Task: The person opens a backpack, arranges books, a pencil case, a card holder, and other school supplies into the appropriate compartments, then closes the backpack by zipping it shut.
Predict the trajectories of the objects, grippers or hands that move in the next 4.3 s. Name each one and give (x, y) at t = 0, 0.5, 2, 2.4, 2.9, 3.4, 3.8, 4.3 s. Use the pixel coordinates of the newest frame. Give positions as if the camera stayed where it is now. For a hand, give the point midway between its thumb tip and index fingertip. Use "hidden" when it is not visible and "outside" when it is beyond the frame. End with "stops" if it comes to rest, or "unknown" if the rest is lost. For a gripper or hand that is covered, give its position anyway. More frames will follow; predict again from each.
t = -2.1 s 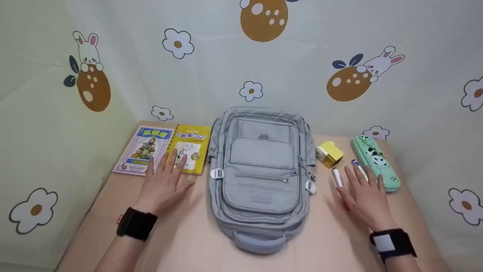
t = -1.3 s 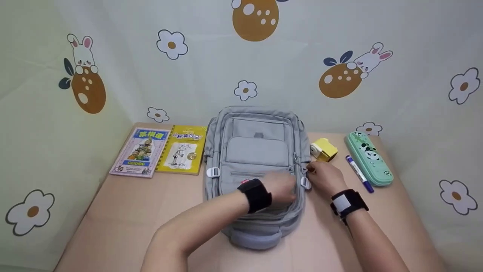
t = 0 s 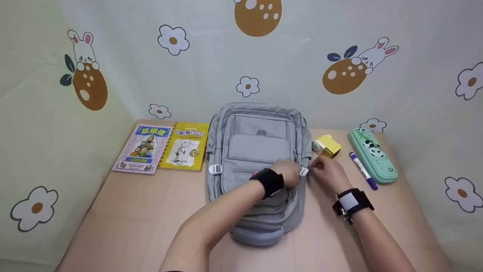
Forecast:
left hand: (290, 182) (289, 179) (289, 182) (295, 189) (288, 205) stops
right hand: (309, 170) (307, 171) (309, 186) (311, 187) (313, 189) (313, 195) (313, 202) (310, 206)

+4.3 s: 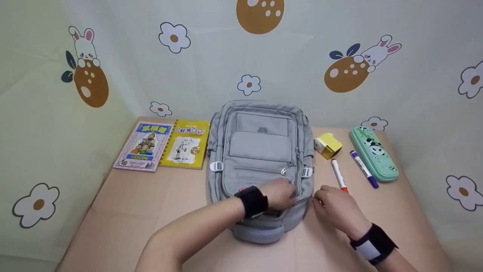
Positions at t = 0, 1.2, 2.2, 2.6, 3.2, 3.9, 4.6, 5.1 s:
left hand: (289, 204) (284, 213) (283, 212) (272, 220) (259, 217) (260, 216) (237, 215) (224, 212)
right hand: (311, 204) (307, 211) (298, 218) (299, 216) (300, 221) (285, 228) (282, 227) (278, 229)

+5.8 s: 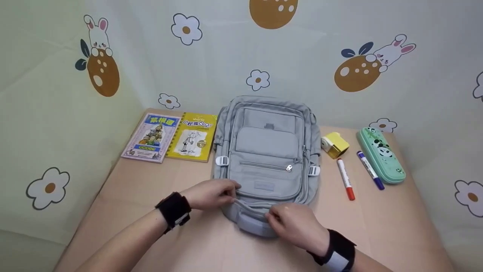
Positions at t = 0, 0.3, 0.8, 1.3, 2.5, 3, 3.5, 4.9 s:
left hand: (231, 203) (232, 202) (230, 203) (230, 203) (248, 217) (238, 214) (241, 215) (216, 205)
right hand: (267, 222) (258, 218) (270, 215) (278, 220) (277, 219) (279, 220) (273, 218) (266, 220)

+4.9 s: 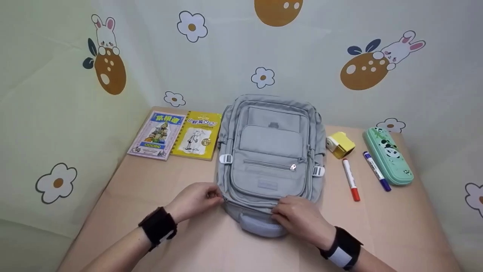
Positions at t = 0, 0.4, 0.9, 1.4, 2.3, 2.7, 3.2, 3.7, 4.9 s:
left hand: (219, 203) (214, 200) (213, 200) (212, 200) (208, 185) (209, 184) (209, 179) (211, 169) (214, 152)
right hand: (268, 219) (268, 219) (259, 217) (251, 215) (252, 216) (240, 208) (237, 205) (237, 207) (238, 210)

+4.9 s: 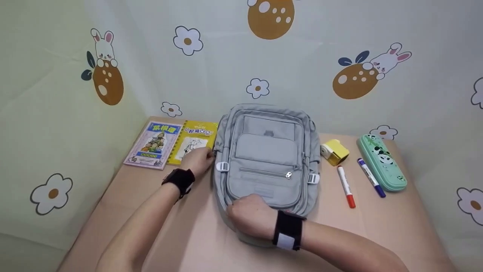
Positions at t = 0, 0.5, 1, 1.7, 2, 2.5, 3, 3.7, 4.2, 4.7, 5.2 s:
left hand: (210, 161) (211, 165) (241, 202) (240, 180) (242, 164) (243, 145) (243, 131) (247, 130) (217, 120) (194, 153) (201, 163)
right hand: (234, 219) (269, 227) (276, 220) (287, 186) (301, 177) (306, 159) (305, 157) (306, 155) stops

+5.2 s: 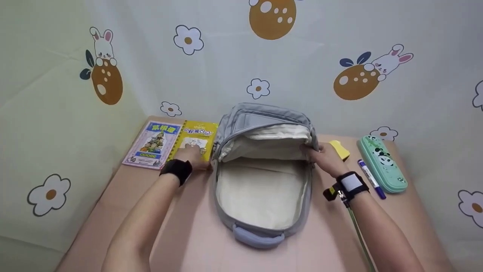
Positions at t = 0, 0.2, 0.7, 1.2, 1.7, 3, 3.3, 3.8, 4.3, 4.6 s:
yellow book: (193, 143) (194, 143) (192, 155) (191, 160) (191, 160) (215, 129) (263, 177) (256, 191) (262, 178) (262, 172)
left hand: (201, 164) (201, 164) (200, 178) (187, 178) (177, 172) (188, 141) (231, 187) (236, 193) (236, 180) (240, 176)

